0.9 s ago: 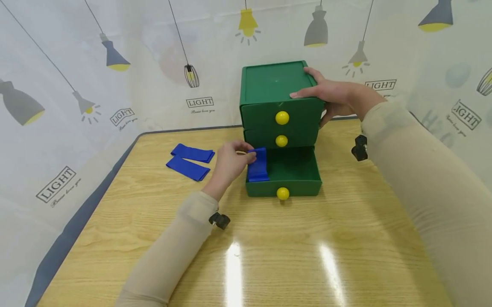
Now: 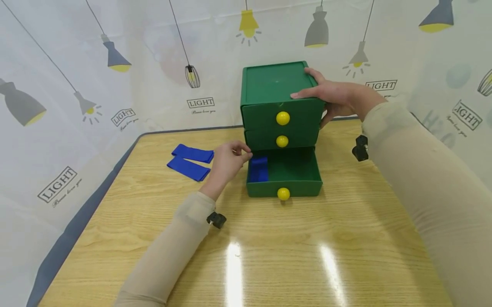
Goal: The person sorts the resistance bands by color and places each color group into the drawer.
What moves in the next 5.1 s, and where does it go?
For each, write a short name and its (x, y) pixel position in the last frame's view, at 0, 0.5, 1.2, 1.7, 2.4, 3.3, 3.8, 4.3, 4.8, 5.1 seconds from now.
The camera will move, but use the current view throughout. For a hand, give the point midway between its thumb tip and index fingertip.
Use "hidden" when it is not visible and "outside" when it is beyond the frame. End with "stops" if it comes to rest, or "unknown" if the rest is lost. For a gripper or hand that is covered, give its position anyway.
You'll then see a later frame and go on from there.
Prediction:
blue resistance band: (188, 169) (188, 169) (188, 169) (190, 170) (192, 170) (189, 169) (193, 139) (225, 138) (253, 149) (265, 154)
left hand: (251, 153) (222, 144) (174, 153) (178, 162) (176, 163) (177, 158) (190, 125) (221, 121) (248, 127) (264, 135)

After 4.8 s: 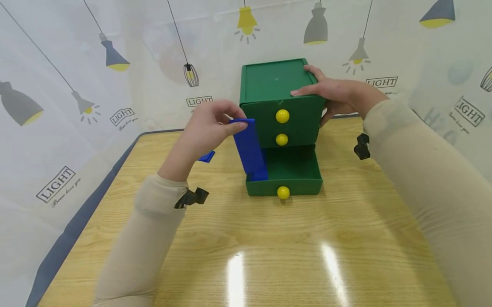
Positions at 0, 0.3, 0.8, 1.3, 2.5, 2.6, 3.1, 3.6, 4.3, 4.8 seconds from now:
blue resistance band: (249, 147) (262, 152) (275, 168) (275, 171) (276, 165) stops
blue resistance band: (207, 157) (207, 157) (207, 157) (207, 157) (207, 157) (207, 157) (207, 157) (207, 157) (207, 157) (196, 151)
left hand: (246, 125) (262, 133) (273, 144) (272, 152) (272, 152) (272, 152) (266, 150) (231, 135) (181, 139) (183, 147)

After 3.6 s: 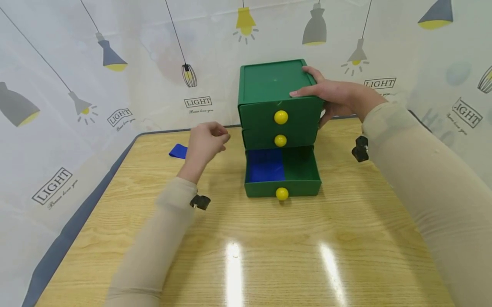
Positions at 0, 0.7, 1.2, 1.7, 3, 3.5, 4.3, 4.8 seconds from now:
blue resistance band: (180, 152) (180, 152) (194, 154) (193, 155) (186, 127) (220, 117) (300, 150) (300, 165)
left hand: (230, 136) (180, 140) (181, 147) (181, 148) (186, 113) (217, 99) (301, 130) (301, 140)

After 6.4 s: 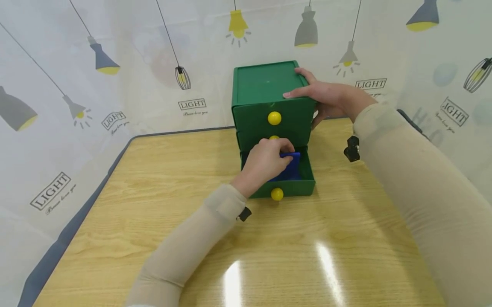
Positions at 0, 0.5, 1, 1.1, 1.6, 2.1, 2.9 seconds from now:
green drawer with yellow knob: (279, 177) (279, 177) (279, 177) (279, 177) (279, 177) (278, 174) (277, 156)
left hand: (292, 156) (292, 159) (289, 159) (289, 158) (285, 160) (281, 189) (274, 162)

